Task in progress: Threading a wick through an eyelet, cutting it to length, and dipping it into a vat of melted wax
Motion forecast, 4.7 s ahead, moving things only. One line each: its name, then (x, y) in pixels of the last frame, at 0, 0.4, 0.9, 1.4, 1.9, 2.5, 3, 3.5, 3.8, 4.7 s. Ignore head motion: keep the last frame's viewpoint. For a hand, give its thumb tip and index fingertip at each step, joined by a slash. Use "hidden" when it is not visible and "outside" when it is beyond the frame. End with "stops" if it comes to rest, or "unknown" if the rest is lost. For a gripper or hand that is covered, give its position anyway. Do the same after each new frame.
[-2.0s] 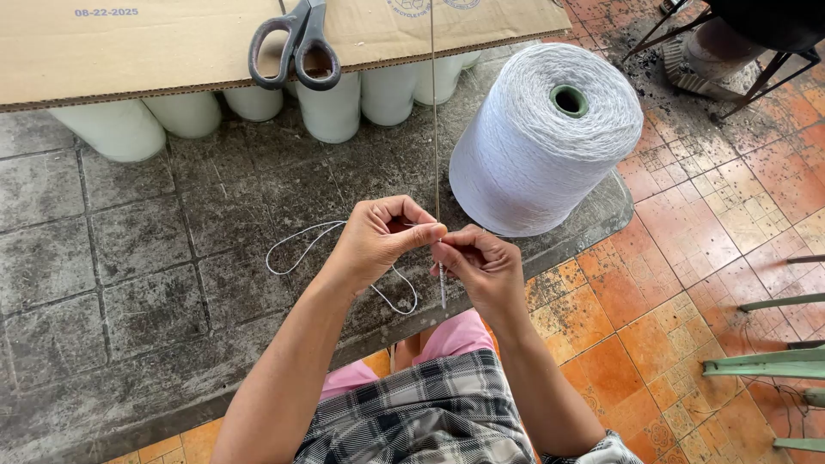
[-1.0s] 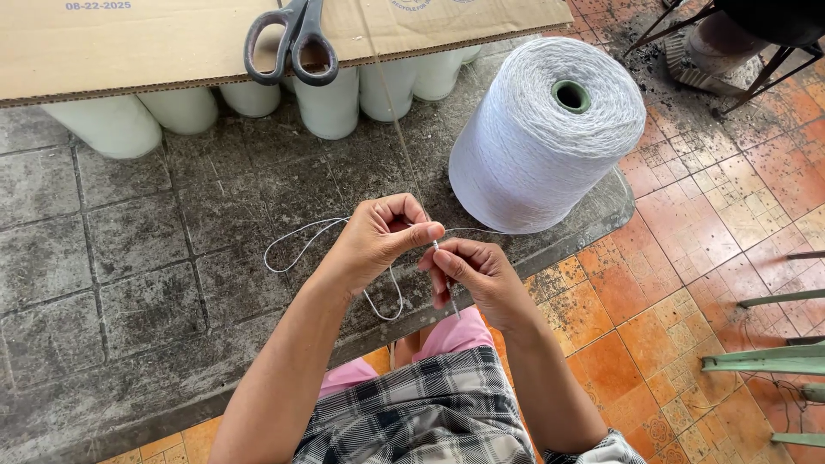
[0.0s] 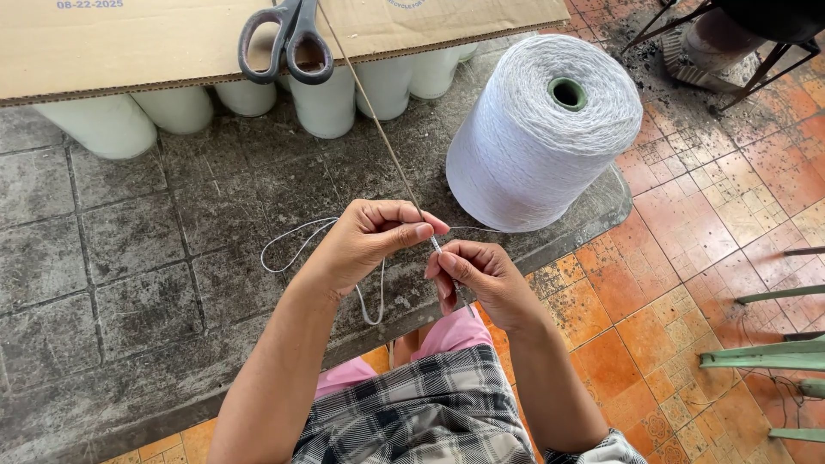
thin wooden stick: (397, 164) (401, 161) (413, 158) (410, 159) (412, 161) (409, 159) (408, 158) (408, 160) (407, 163) (416, 163)
white wick string: (434, 241) (431, 236) (434, 239) (441, 231) (441, 223) (437, 230) (438, 222) (441, 228) (443, 220) (446, 231)
left hand: (439, 229)/(443, 223) (428, 222)/(435, 194) (444, 233)/(434, 227) (441, 226)/(443, 216) (438, 218)/(437, 208) (437, 224)/(432, 216) (443, 229)/(438, 211) (443, 223)/(441, 213) (440, 229)/(436, 220) (442, 229)/(443, 225)
right hand: (439, 257)/(433, 275) (440, 260)/(434, 280) (418, 260)/(428, 240) (451, 233)/(433, 252) (440, 230)/(443, 233) (432, 236)/(437, 234) (449, 230)/(435, 240) (447, 232)/(437, 238) (440, 229)/(446, 230) (456, 234)/(443, 255)

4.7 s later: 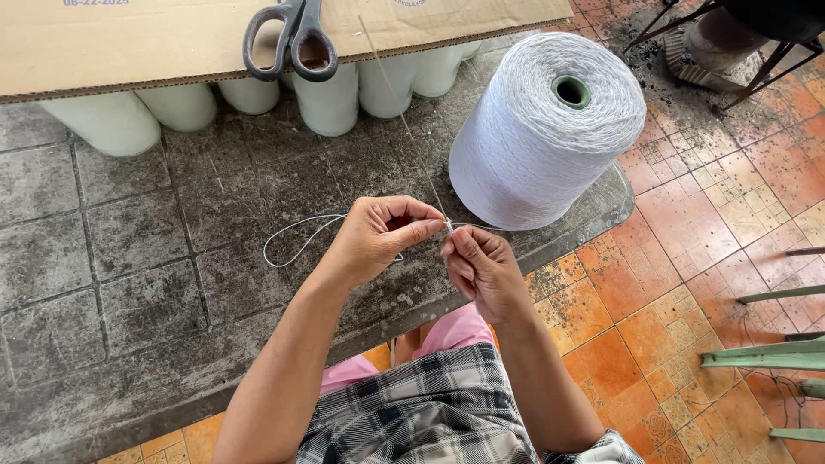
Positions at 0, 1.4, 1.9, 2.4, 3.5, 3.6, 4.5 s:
thin wooden stick: (419, 157) (406, 162) (409, 163) (420, 158) (412, 172) (410, 173) (424, 167)
right hand: (459, 229)/(446, 250) (447, 229)/(442, 230) (448, 231)/(442, 230) (447, 233)/(439, 243) (446, 232)/(437, 235) (452, 230)/(438, 243) (441, 235)/(433, 235)

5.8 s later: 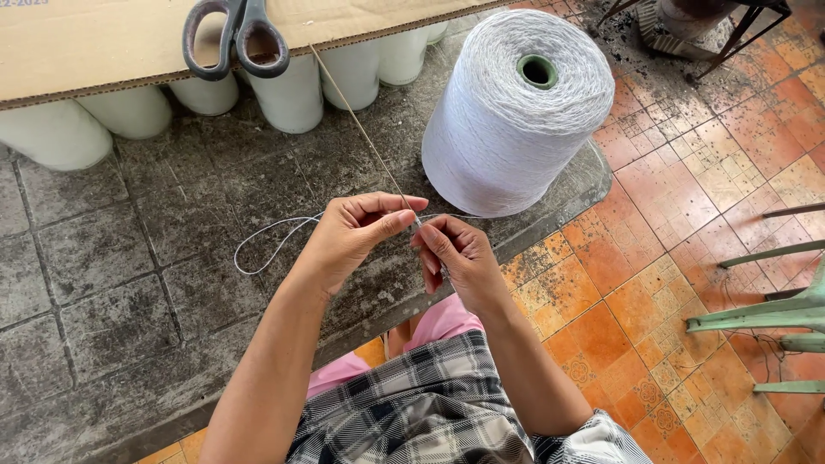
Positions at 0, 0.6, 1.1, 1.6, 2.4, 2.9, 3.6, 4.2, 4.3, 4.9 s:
right hand: (425, 228)/(416, 243) (430, 224)/(420, 244) (429, 224)/(417, 237) (427, 223)/(417, 233) (431, 220)/(426, 227) (416, 230)/(418, 226) (431, 222)/(415, 238) (424, 220)/(413, 227) (426, 221)/(415, 229) (415, 220)/(411, 233)

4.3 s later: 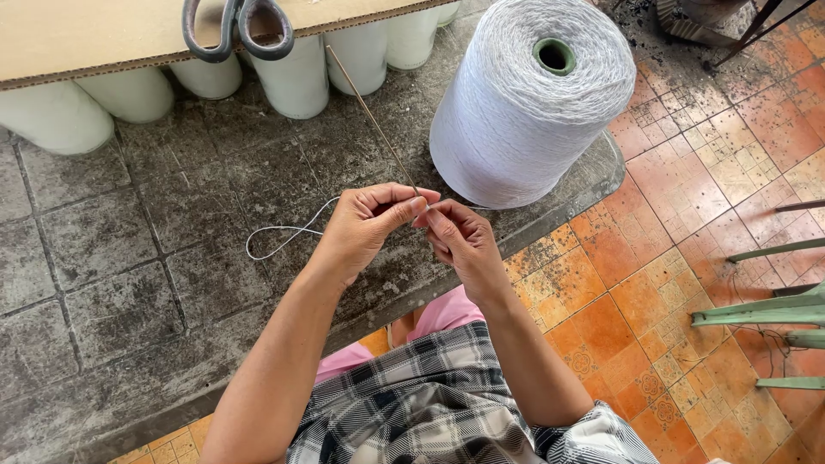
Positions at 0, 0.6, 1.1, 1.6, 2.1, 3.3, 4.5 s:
thin wooden stick: (409, 178) (411, 180) (410, 180) (395, 188) (408, 185) (406, 199) (415, 185)
left hand: (427, 201)/(432, 196) (428, 198)/(432, 194) (426, 199)/(429, 195) (425, 208)/(411, 204) (425, 206)/(428, 196) (430, 213)/(422, 211) (424, 205)/(425, 196)
right hand: (435, 211)/(423, 220) (424, 211)/(420, 225) (439, 212)/(429, 234) (428, 224)/(420, 237) (440, 218)/(430, 235) (434, 227)/(429, 254) (442, 217)/(432, 229)

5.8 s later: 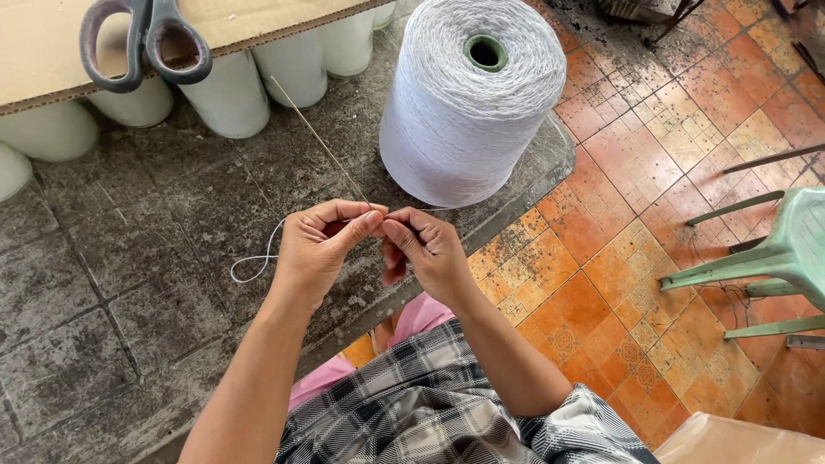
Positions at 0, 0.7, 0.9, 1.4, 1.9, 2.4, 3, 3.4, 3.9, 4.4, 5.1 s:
thin wooden stick: (366, 201) (367, 203) (366, 205) (366, 205) (369, 210) (370, 211) (373, 212) (372, 212) (347, 207) (337, 203) (341, 201)
white wick string: (383, 222) (379, 222) (379, 222) (377, 222) (377, 220) (377, 221) (378, 221) (377, 227) (357, 224) (346, 226) (350, 226)
left hand: (383, 214)/(378, 211) (373, 214)/(373, 205) (372, 214)/(372, 204) (372, 212)/(370, 205) (375, 214)/(371, 205) (375, 212)/(373, 204) (373, 210)/(372, 204) (377, 223)/(373, 219) (347, 204)/(343, 200) (337, 199)/(331, 196) (342, 197)/(339, 194)
right hand: (381, 229)/(372, 233) (390, 223)/(376, 242) (382, 227)/(379, 233) (377, 228)/(381, 231) (374, 224)/(378, 230) (381, 219)/(376, 231) (386, 222)/(377, 243) (368, 241)/(374, 229) (371, 276)/(355, 254) (368, 297)/(343, 273) (366, 297)/(348, 280)

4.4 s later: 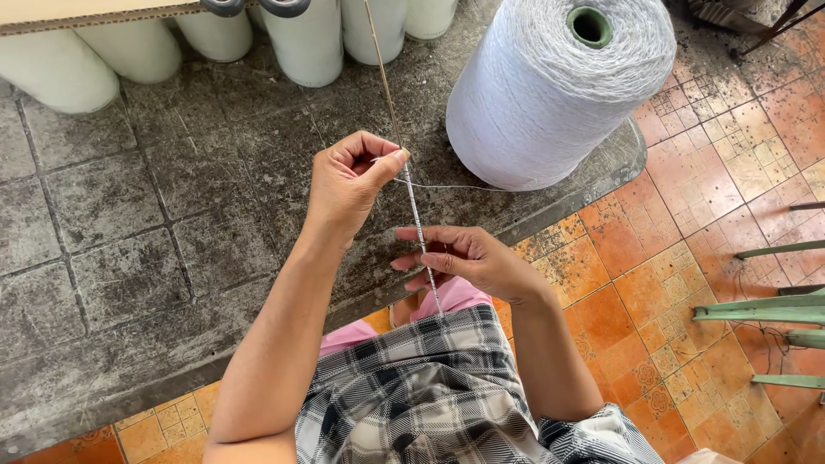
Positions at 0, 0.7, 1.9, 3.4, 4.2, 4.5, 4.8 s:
thin wooden stick: (405, 160) (410, 158) (452, 193) (444, 197) (445, 195) (447, 204) (447, 204)
white wick string: (410, 186) (414, 185) (455, 194) (440, 190) (443, 193) (447, 196) (441, 188)
left hand: (405, 156)/(399, 152) (413, 155)/(408, 151) (457, 192)/(455, 186) (457, 196)/(450, 190) (440, 182)/(447, 158) (450, 193)/(450, 189) (456, 199)/(442, 198)
right hand: (421, 260)/(397, 233) (418, 259)/(401, 240) (460, 196)/(445, 212) (452, 207)/(439, 219) (451, 208)/(440, 219) (455, 211)/(442, 222) (454, 211)/(442, 228)

